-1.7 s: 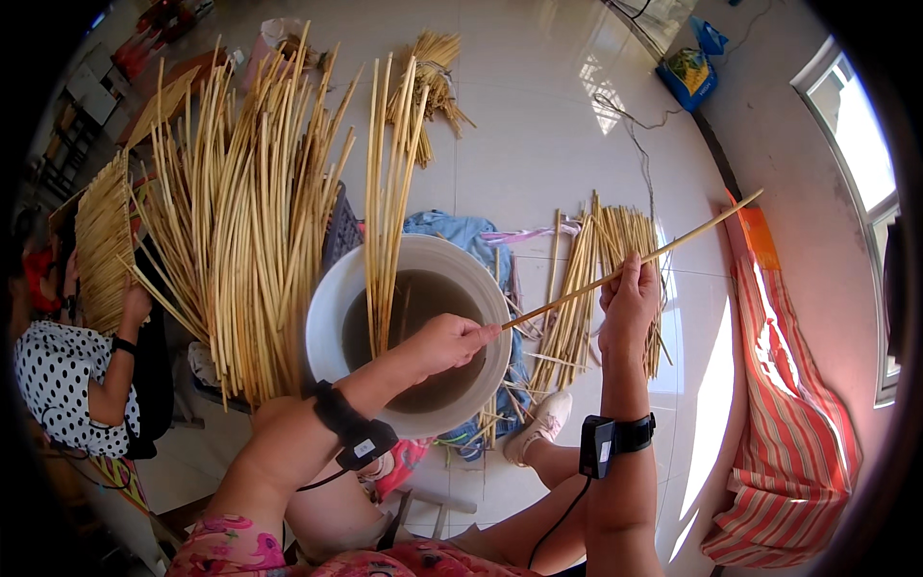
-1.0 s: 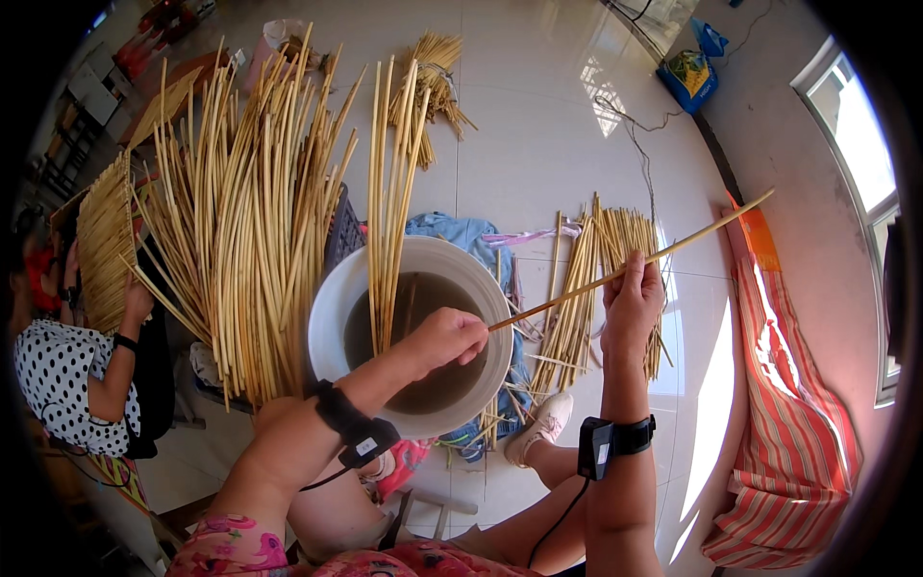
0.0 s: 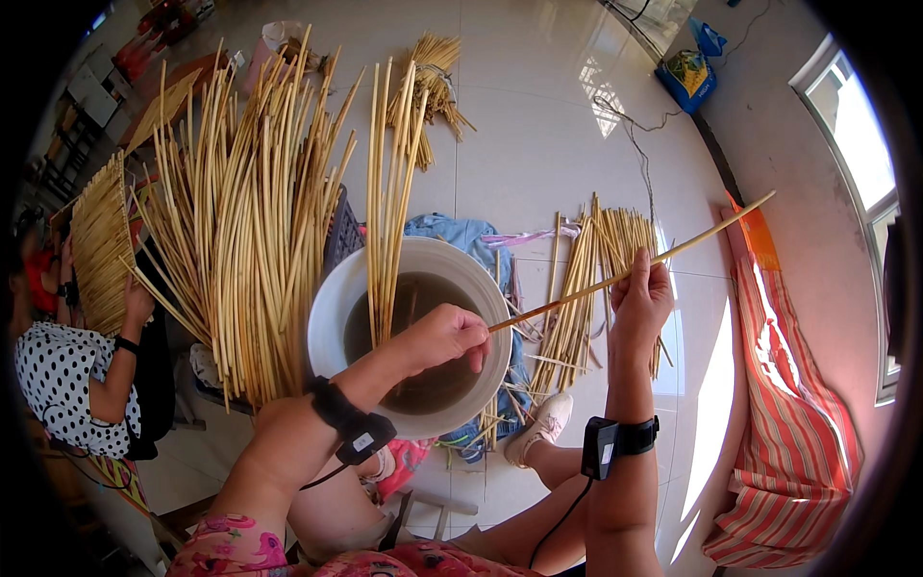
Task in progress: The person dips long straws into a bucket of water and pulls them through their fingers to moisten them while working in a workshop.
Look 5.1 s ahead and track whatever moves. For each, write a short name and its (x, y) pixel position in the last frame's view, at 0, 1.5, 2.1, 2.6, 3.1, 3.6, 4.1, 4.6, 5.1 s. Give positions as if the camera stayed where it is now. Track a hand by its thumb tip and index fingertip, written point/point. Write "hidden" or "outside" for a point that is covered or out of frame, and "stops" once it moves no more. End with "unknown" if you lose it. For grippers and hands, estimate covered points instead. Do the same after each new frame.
long straw: (635, 270) (648, 262) (639, 278) (488, 267) (454, 255) (447, 259) (726, 269) (640, 267) (517, 266)
left hand: (478, 342)/(492, 348) (499, 335)/(493, 338) (444, 318)/(432, 334) (452, 263)/(471, 262) (440, 249)/(456, 254) (454, 261)/(463, 259) (452, 296)/(443, 281) (418, 323)/(424, 334) (482, 292)/(496, 302)
right hand: (648, 251)/(635, 269) (657, 244)/(635, 260) (709, 270)/(690, 279) (551, 264)/(529, 269) (542, 267)/(517, 279) (496, 281)/(501, 264) (736, 276)/(728, 273) (629, 268)/(623, 268) (496, 287)/(495, 287)

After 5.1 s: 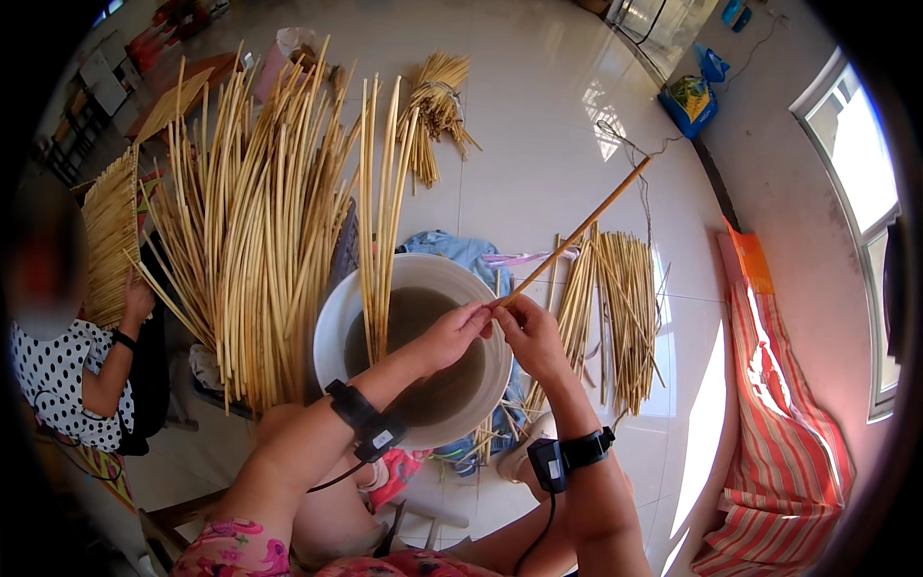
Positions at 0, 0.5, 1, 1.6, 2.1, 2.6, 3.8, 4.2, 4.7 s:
long straw: (522, 287) (541, 291) (643, 311) (574, 294) (555, 291) (613, 293) (637, 290) (608, 257) (300, 113)
left hand: (488, 310)/(499, 321) (510, 319)/(517, 337) (448, 368)/(443, 364) (475, 360)/(484, 351) (493, 337)/(495, 337) (503, 342)/(492, 356) (481, 330)/(480, 328) (500, 345)/(503, 339) (270, 229)/(266, 224)
right hand: (502, 307)/(500, 307) (530, 296)/(526, 308) (689, 290)/(670, 297) (561, 307)/(544, 312) (564, 281)/(550, 282) (638, 277)/(618, 289) (634, 285)/(620, 298) (568, 285)/(552, 295) (575, 280)/(557, 283)

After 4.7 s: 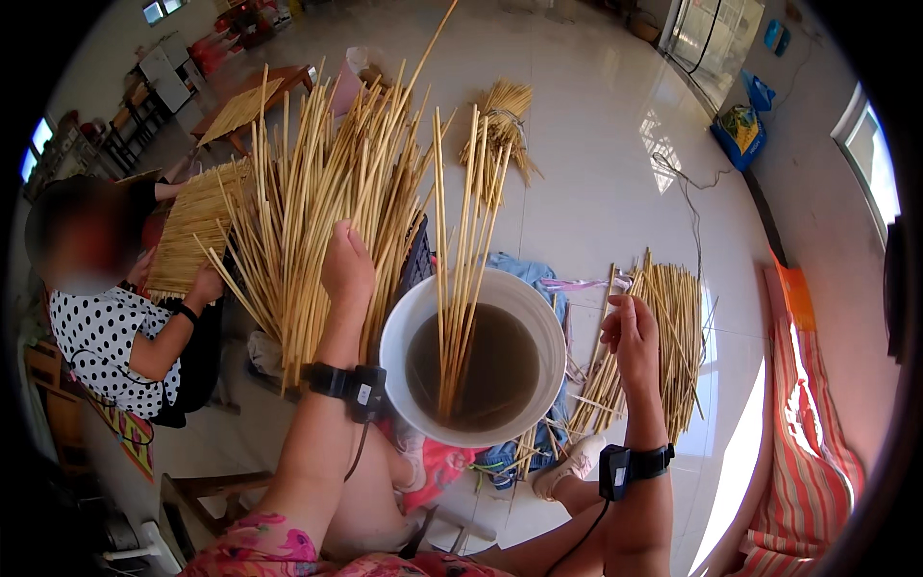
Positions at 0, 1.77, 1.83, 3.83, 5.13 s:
small bunch of long straws: (466, 260) (547, 277) (549, 279) (508, 242) (508, 242)
left hand: (352, 230)/(348, 226) (525, 330)/(532, 331) (530, 335)/(538, 337) (491, 391)/(483, 389) (538, 360)/(541, 370)
right hand: (628, 299)/(611, 302) (561, 321)/(567, 316) (558, 320)/(569, 311) (609, 320)/(611, 325) (692, 301)/(674, 320)

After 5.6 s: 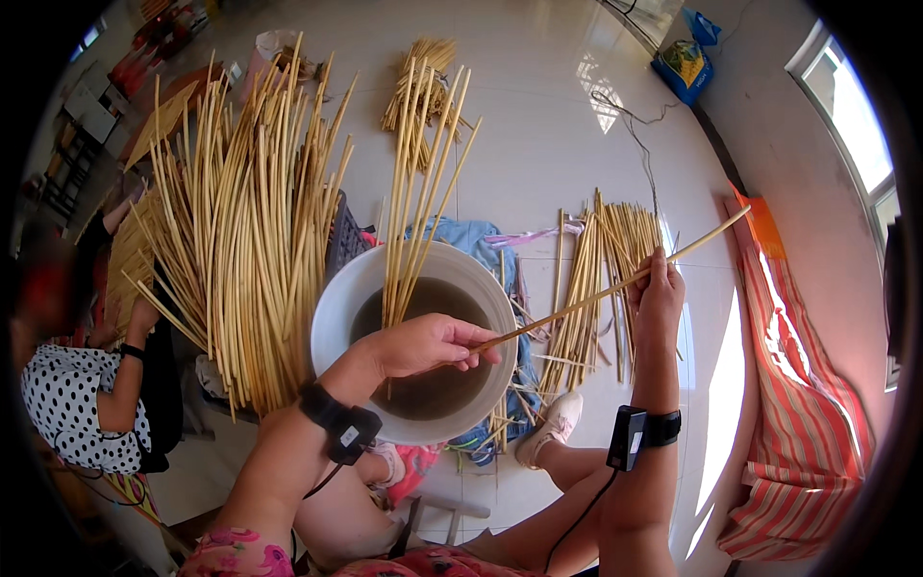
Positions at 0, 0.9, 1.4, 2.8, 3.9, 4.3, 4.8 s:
long straw: (617, 287) (605, 274) (607, 261) (638, 265) (532, 292) (499, 310) (535, 284)
left hand: (477, 352)/(499, 344) (478, 354)/(504, 344) (481, 325)/(483, 347) (429, 344)/(426, 336) (428, 332)/(431, 324) (482, 312)/(489, 320) (482, 323)/(476, 325)
right hand: (663, 248)/(645, 269) (638, 247)/(622, 255) (618, 242)/(608, 258) (666, 244)/(649, 256) (560, 266)/(552, 274) (517, 286)/(504, 299) (584, 242)/(564, 259)

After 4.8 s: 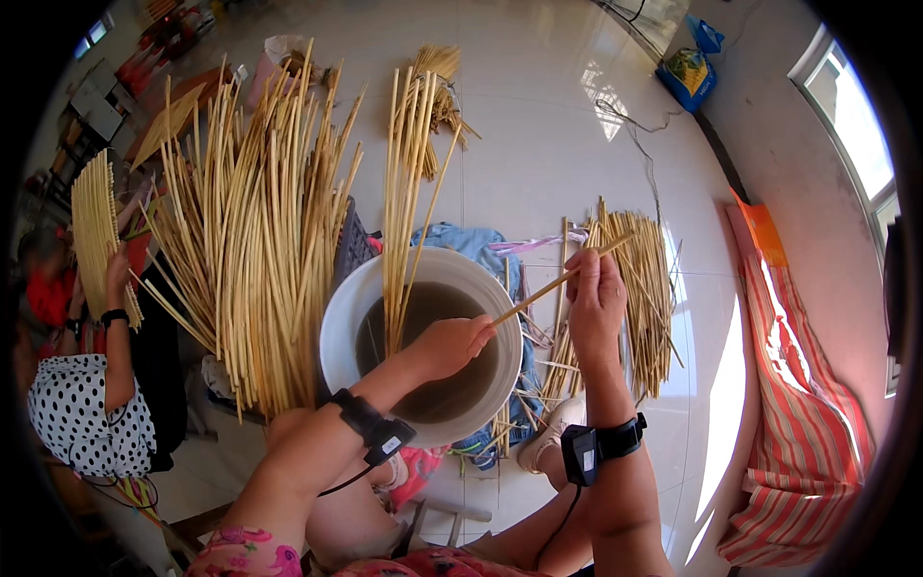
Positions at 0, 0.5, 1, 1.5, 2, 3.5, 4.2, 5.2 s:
long straw: (541, 293) (589, 297) (565, 286) (550, 252) (618, 263) (590, 234) (614, 262) (638, 257)
left hand: (488, 330)/(483, 332) (418, 359)/(416, 356) (454, 347)/(461, 337) (494, 327)/(495, 342) (494, 352)/(515, 349) (489, 339)/(485, 333) (429, 336)/(421, 337) (490, 329)/(485, 333)
right hand: (589, 253)/(570, 270) (698, 256)/(673, 266) (630, 251)/(604, 260) (508, 299)/(506, 306) (620, 252)/(603, 267) (522, 292)/(523, 296) (610, 257)/(596, 265) (638, 250)/(621, 265)

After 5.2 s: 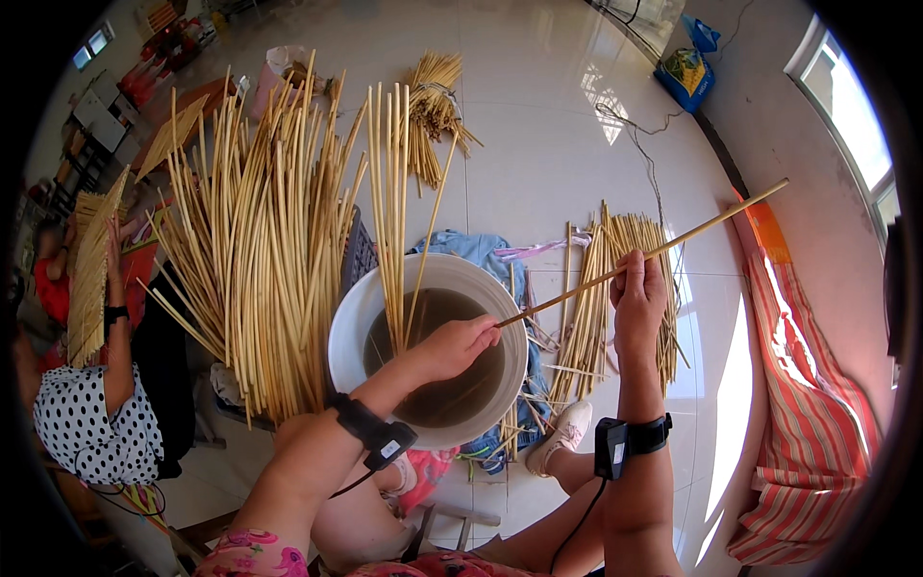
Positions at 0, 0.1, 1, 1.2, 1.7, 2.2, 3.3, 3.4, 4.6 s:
long straw: (639, 258) (639, 263) (491, 222) (484, 243) (559, 307) (688, 267) (554, 286) (559, 281) (489, 164)
left hand: (496, 333)/(492, 337) (499, 328)/(492, 332) (441, 314)/(454, 313) (456, 340)/(466, 341) (477, 342)/(490, 339) (432, 333)/(430, 303) (505, 345)/(502, 345) (509, 344)/(502, 349) (426, 289)/(413, 292)
right hand: (638, 251)/(623, 266) (641, 252)/(626, 267) (595, 259)/(580, 261) (552, 283)/(553, 271) (562, 276)/(563, 254) (764, 299)/(747, 291) (541, 295)/(532, 305) (545, 289)/(535, 301) (670, 255)/(645, 249)

